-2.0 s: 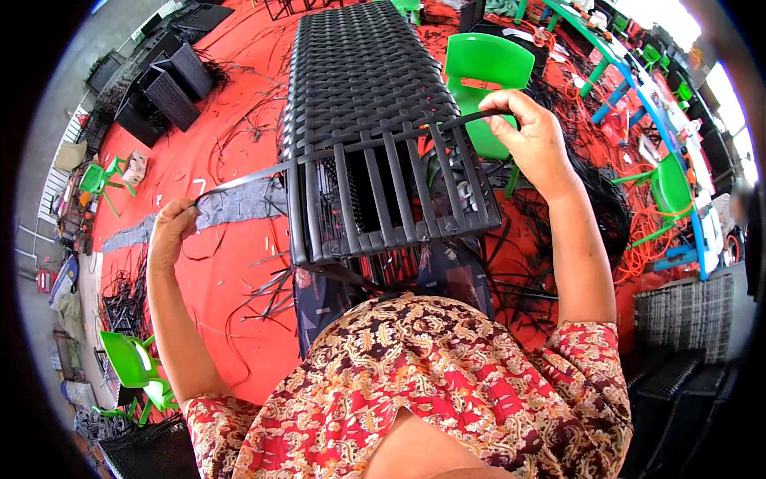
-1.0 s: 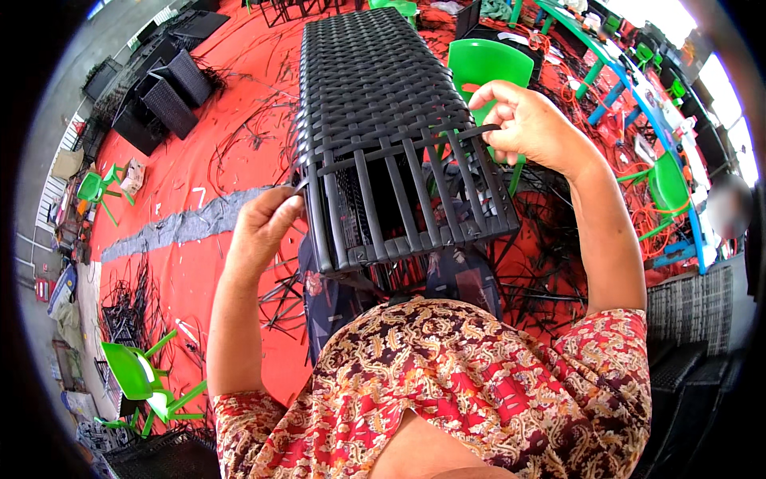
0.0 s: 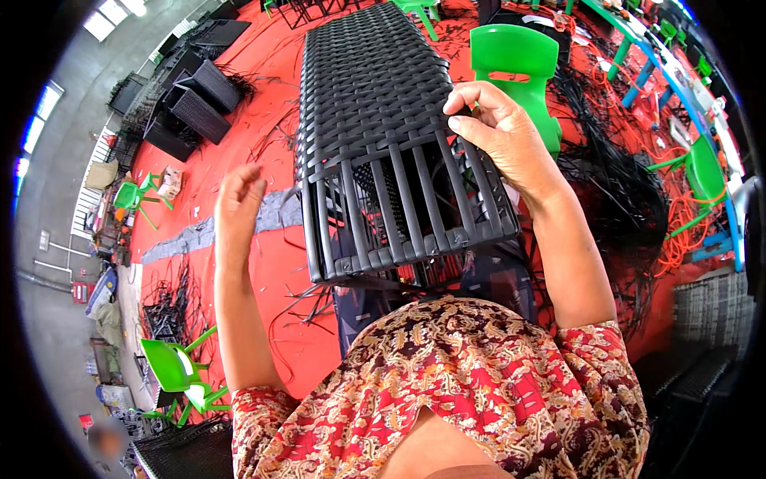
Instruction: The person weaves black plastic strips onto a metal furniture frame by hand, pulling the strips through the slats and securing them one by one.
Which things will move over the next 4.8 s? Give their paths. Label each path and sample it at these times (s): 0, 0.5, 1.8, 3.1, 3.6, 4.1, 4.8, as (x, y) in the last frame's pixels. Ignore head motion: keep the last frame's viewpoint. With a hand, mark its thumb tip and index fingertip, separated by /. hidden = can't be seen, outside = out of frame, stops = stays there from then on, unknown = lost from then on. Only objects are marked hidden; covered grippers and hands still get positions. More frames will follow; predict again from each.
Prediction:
black woven furniture frame: (389, 138) (357, 159) (369, 171) (383, 128) (383, 130) (371, 139) (382, 132)
black plastic strip: hidden hidden (424, 247) (501, 135) (599, 153) (620, 205) (510, 55)
left hand: (272, 179)/(270, 166) (390, 154)/(411, 123) (313, 218)/(346, 173) (421, 139)/(451, 121) (423, 131)/(447, 118) (410, 134)/(432, 120) outside
right hand: (450, 124)/(450, 114) (435, 141)/(422, 131) (381, 221)/(358, 238) (531, 132)/(539, 138) (703, 192)/(706, 205) (739, 256)/(743, 247) (620, 141)/(612, 134)

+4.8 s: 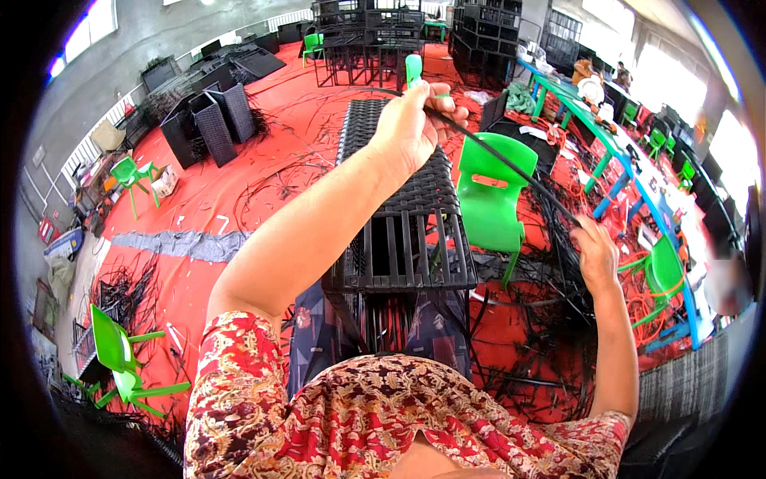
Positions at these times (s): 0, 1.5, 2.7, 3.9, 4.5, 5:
black woven furniture frame: (397, 204) (401, 220) (408, 214) (399, 219) (392, 221) (387, 222)
black plastic strip: (509, 164) (476, 229) (466, 204) (435, 207) (414, 222) (387, 204)
left hand: (423, 81)/(449, 91) (445, 226)/(456, 223) (465, 201)/(459, 200) (427, 208)/(430, 211) (396, 225)/(394, 219) (375, 206)/(377, 212)
right hand: (583, 240)/(578, 235) (490, 228)/(496, 236) (478, 211)/(476, 204) (443, 200)/(448, 194) (416, 214)/(429, 222) (395, 208)/(397, 212)

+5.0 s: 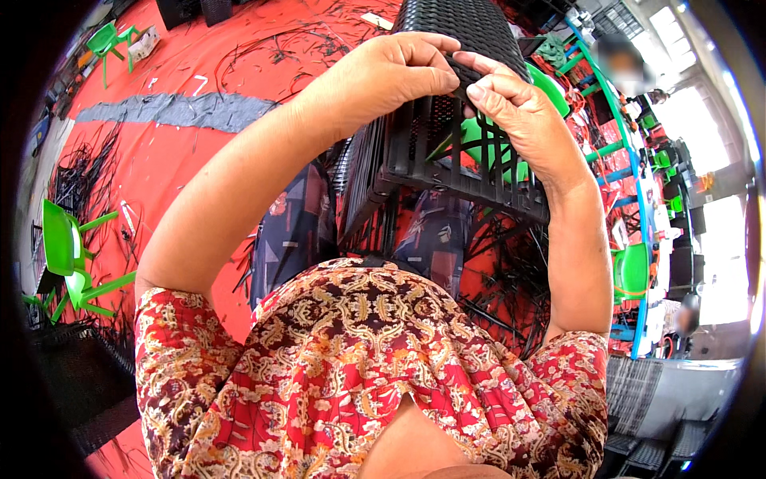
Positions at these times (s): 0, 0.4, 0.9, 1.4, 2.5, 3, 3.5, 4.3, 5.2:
black woven furniture frame: (449, 108) (441, 100) (442, 99) (409, 108) (418, 108) (462, 122) (488, 117) (449, 96) (454, 93)
black plastic strip: (462, 86) (442, 106) (441, 108) (434, 76) (446, 113) (365, 133) (461, 141) (393, 107) (417, 105)
left hand: (450, 83)/(445, 91) (405, 97)/(405, 89) (413, 101)/(407, 97) (416, 62)/(405, 67) (428, 129)/(429, 117) (250, 180)/(240, 183) (323, 142)/(335, 137) (181, 155)/(183, 150) (300, 91)/(296, 91)
right hand: (473, 95)/(464, 101) (462, 100)/(475, 119) (453, 101)/(463, 119) (450, 77)/(443, 70) (450, 96)/(473, 110) (634, 141)/(623, 137) (557, 194)/(561, 177) (528, 150)/(528, 144) (530, 147)/(530, 133)

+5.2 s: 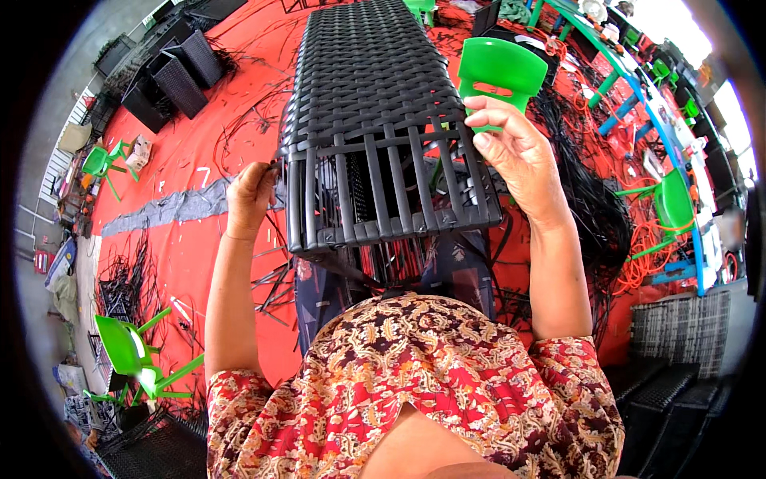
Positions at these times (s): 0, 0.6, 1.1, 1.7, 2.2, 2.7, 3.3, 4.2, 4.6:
black woven furniture frame: (381, 126) (384, 122) (371, 120) (373, 159) (365, 161) (366, 165) (376, 164) (386, 149) (392, 181)
black plastic strip: (365, 146) (384, 128) hidden hidden hidden hidden hidden hidden hidden
black plastic strip: hidden hidden hidden hidden hidden (448, 211) (434, 213) (489, 182) (557, 156)
left hand: (272, 170)/(270, 171) (330, 150)/(353, 121) (386, 97)/(408, 75) (483, 177)/(486, 178) (470, 123)/(457, 166) (445, 149)/(447, 171) (428, 136)/(423, 163) (453, 126)/(450, 142) (463, 127)/(464, 133)
right hand: (480, 139)/(475, 124) (459, 124)/(456, 106) (421, 119)/(430, 95) (442, 173)/(421, 159) (439, 200)/(404, 198) (447, 211)/(431, 230) (461, 222)/(464, 237) (526, 204)/(525, 198) (632, 208)/(631, 200)

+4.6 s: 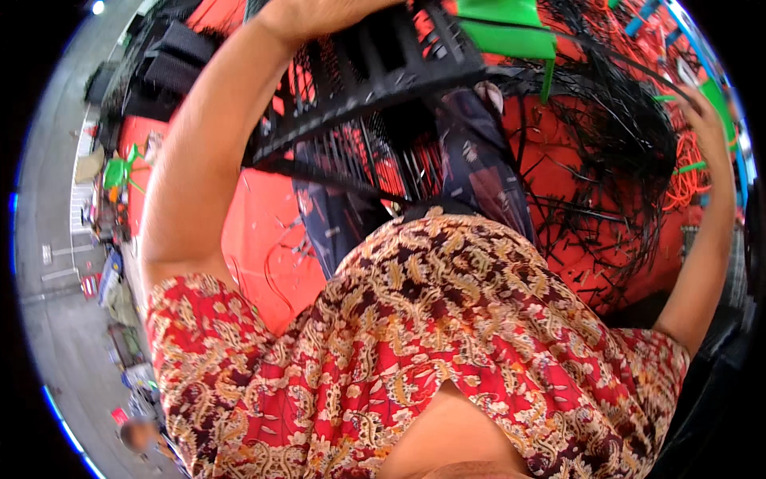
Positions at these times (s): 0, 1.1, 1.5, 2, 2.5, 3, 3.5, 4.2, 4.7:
black woven furniture frame: (365, 66) (317, 30) (345, 13) (345, 13) (345, 13) (356, 19) (360, 29) (335, 34) (353, 31)
black plastic strip: (586, 43) (563, 90) outside outside outside outside (499, 5) outside (420, 2)
left hand: outside outside outside outside outside (418, 14)/(403, 21) (420, 21)/(415, 10) outside (374, 28)/(375, 21)
right hand: (683, 106)/(680, 97) outside (601, 5)/(593, 2) unknown

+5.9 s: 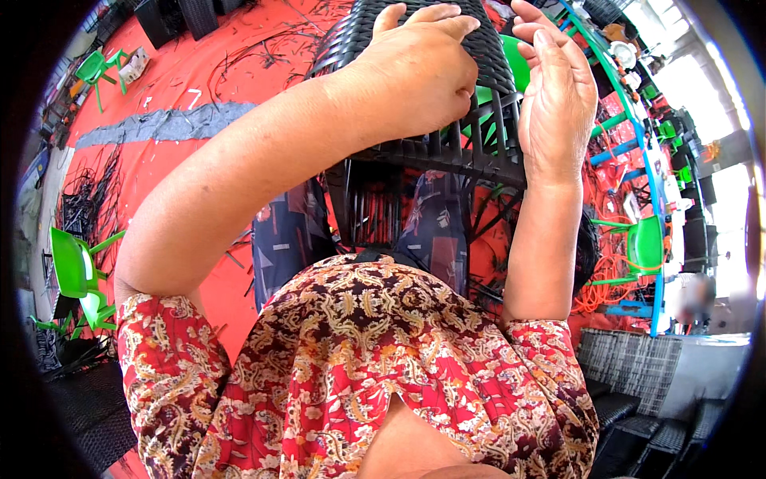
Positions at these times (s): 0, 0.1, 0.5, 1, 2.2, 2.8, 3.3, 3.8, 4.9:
black woven furniture frame: (425, 96) (424, 93) (427, 81) (452, 80) (454, 93) (429, 76) (416, 75) (393, 86) (366, 73)
black plastic strip: (481, 117) (479, 118) (471, 106) (477, 122) (474, 139) (457, 80) (441, 101) (437, 88) (430, 96)
left hand: (461, 96)/(455, 83) (461, 96)/(456, 84) (432, 104)/(436, 93) (431, 111)/(430, 100) (440, 155)/(435, 148) (439, 72)/(435, 74) (406, 102)/(403, 94) (421, 82)/(414, 90) (388, 112)/(390, 87)
right hand: (548, 37)/(527, 32) (552, 38)/(531, 31) (568, 48)/(545, 38) (532, 120)/(530, 112) (508, 157)/(499, 132) (472, 89)/(465, 74) (454, 93)/(468, 104) (449, 82)/(454, 79) (454, 85)/(456, 109)

